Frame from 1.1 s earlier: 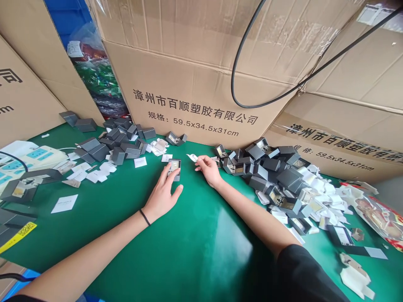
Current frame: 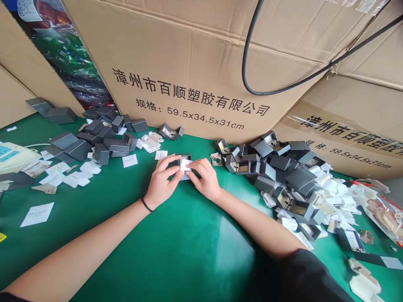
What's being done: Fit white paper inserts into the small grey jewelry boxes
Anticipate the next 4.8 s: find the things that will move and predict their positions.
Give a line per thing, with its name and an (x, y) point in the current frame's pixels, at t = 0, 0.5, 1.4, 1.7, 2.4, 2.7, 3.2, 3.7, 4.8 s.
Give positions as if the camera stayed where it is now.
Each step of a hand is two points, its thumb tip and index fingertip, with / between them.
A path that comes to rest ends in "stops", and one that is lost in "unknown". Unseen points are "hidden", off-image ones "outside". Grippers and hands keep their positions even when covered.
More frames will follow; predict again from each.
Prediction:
small grey hinged jewelry box: (185, 167) (184, 165) (185, 170) (186, 170) (184, 167) (182, 166) (181, 167) (183, 170) (176, 168)
white paper insert card: (185, 165) (184, 169) (184, 170) (185, 170) (183, 167) (182, 166) (181, 167) (182, 170) (175, 167)
left hand: (182, 170)/(185, 171) (183, 176)/(174, 147) (185, 184)/(187, 157) (185, 184)/(189, 160) (183, 179)/(187, 157) (183, 179)/(186, 155) (184, 179)/(184, 153) (185, 180)/(184, 154) (148, 162)/(148, 152)
right hand: (187, 172)/(185, 169) (190, 169)/(187, 169) (189, 171)/(185, 171) (187, 171)/(186, 172) (182, 179)/(185, 174) (179, 187)/(185, 174) (182, 178)/(185, 174) stops

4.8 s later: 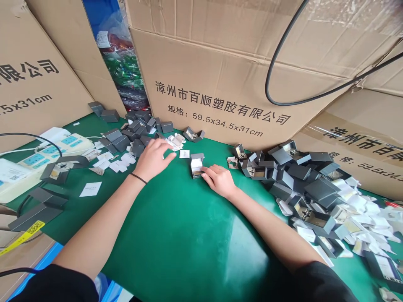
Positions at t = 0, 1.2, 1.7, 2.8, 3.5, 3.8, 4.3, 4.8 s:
small grey hinged jewelry box: (197, 165) (200, 167) (200, 165) (205, 174) (205, 175) (205, 175) (206, 176) (186, 174)
white folded paper liner: (171, 144) (199, 169) (208, 164) (203, 173) (203, 175) (203, 174) (204, 176) (185, 173)
left hand: (175, 156)/(175, 149) (195, 171)/(202, 157) (195, 170)/(181, 136) (205, 187)/(200, 152) (205, 187)/(202, 155) (205, 186)/(202, 156) (202, 186)/(203, 158) (186, 167)/(187, 165)
right hand: (203, 174)/(202, 172) (203, 177)/(202, 166) (213, 166)/(208, 156) (209, 167)/(203, 164) (206, 169)/(202, 168) (207, 169)/(203, 168) (208, 168)/(207, 164) (200, 153)/(198, 156)

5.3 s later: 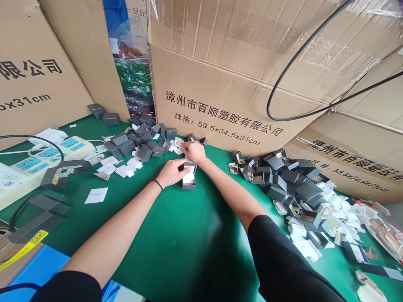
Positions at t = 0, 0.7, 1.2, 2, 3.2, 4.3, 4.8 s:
small grey hinged jewelry box: (189, 175) (194, 171) (197, 173) (199, 178) (201, 179) (203, 179) (198, 173)
white folded paper liner: (188, 176) (193, 171) (197, 174) (199, 177) (201, 178) (202, 182) (197, 174)
white folded paper insert with tabs: (179, 146) (207, 165) (209, 167) (209, 169) (210, 165) (218, 162) (215, 166)
left hand: (190, 168)/(189, 168) (197, 163)/(199, 162) (200, 166)/(200, 166) (203, 169)/(203, 169) (204, 171)/(204, 168) (202, 175)/(204, 172) (196, 170)/(199, 156)
right hand: (183, 148)/(183, 149) (213, 168)/(211, 165) (207, 175)/(207, 162) (207, 177)/(205, 163) (212, 171)/(212, 158) (218, 163)/(215, 158) (213, 171)/(213, 160)

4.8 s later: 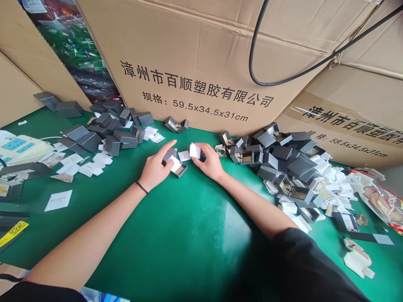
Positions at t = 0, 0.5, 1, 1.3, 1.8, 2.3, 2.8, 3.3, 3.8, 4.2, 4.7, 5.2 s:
white folded paper insert with tabs: (195, 152) (195, 149) (185, 158) (185, 157) (186, 159) (185, 160) (186, 162) (185, 161) (185, 163) stops
left hand: (172, 159)/(175, 143) (177, 165)/(178, 143) (181, 168)/(181, 147) stops
right hand: (194, 158)/(192, 146) (193, 156)/(194, 142) (184, 168)/(183, 152) (184, 167)/(184, 151) (185, 169)/(183, 154) (186, 170)/(183, 158) (187, 174)/(184, 158) (186, 169)/(186, 161) (182, 169)/(181, 160) (183, 170)/(180, 166) stops

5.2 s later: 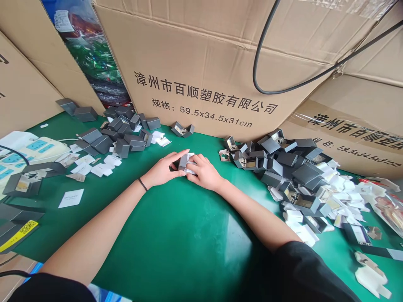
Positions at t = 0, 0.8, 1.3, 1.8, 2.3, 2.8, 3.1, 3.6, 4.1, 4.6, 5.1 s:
small grey hinged jewelry box: (183, 164) (182, 163) (182, 164) (183, 165) (183, 165) (182, 165) (188, 166) (200, 165) (193, 168) stops
white folded paper insert with tabs: (190, 169) hidden hidden hidden hidden hidden (192, 168) (202, 169) (195, 175) stops
left hand: (186, 172)/(188, 150) (183, 171)/(188, 150) (183, 172)/(188, 150) (184, 172)/(189, 151) (184, 173)/(188, 150) (184, 174)/(188, 151) (185, 173)/(188, 152) (193, 168)/(192, 150) (195, 169)/(196, 170) (193, 167)/(196, 165) (193, 166)/(196, 164)
right hand: (187, 174)/(186, 172) (185, 176)/(184, 173) (185, 176)/(185, 175) (187, 175)/(186, 176) (189, 176)/(184, 171) (190, 179)/(183, 171) (208, 159)/(202, 154) (202, 164)/(200, 168) stops

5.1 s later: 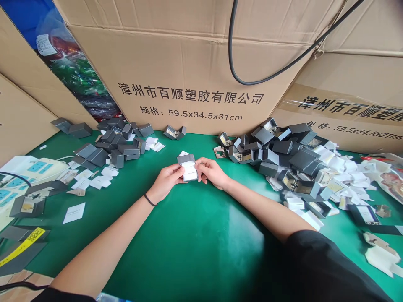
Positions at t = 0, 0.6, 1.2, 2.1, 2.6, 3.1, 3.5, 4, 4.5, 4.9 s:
small grey hinged jewelry box: (188, 169) (192, 166) (196, 171) (195, 170) (221, 138) (297, 130) hidden hidden hidden hidden
bunch of white paper inserts: (105, 178) (105, 178) (105, 178) (105, 178) (105, 178) (105, 178) (105, 178) (105, 177) (130, 175) (174, 176)
left hand: (186, 168)/(191, 165) (187, 169)/(189, 159) (192, 181)/(195, 167) (190, 181)/(195, 168) (221, 154)/(214, 128) (292, 131)/(301, 118) (252, 154)/(256, 139) (118, 172)/(93, 161) (128, 179)/(126, 164) (162, 152)/(154, 139)
right hand: (194, 166)/(195, 167) (195, 162)/(194, 169) (193, 172)/(194, 168) (192, 171)/(196, 171) (220, 147)/(217, 122) (301, 121)/(300, 117) (283, 118)/(292, 93) (196, 181)/(187, 174) stops

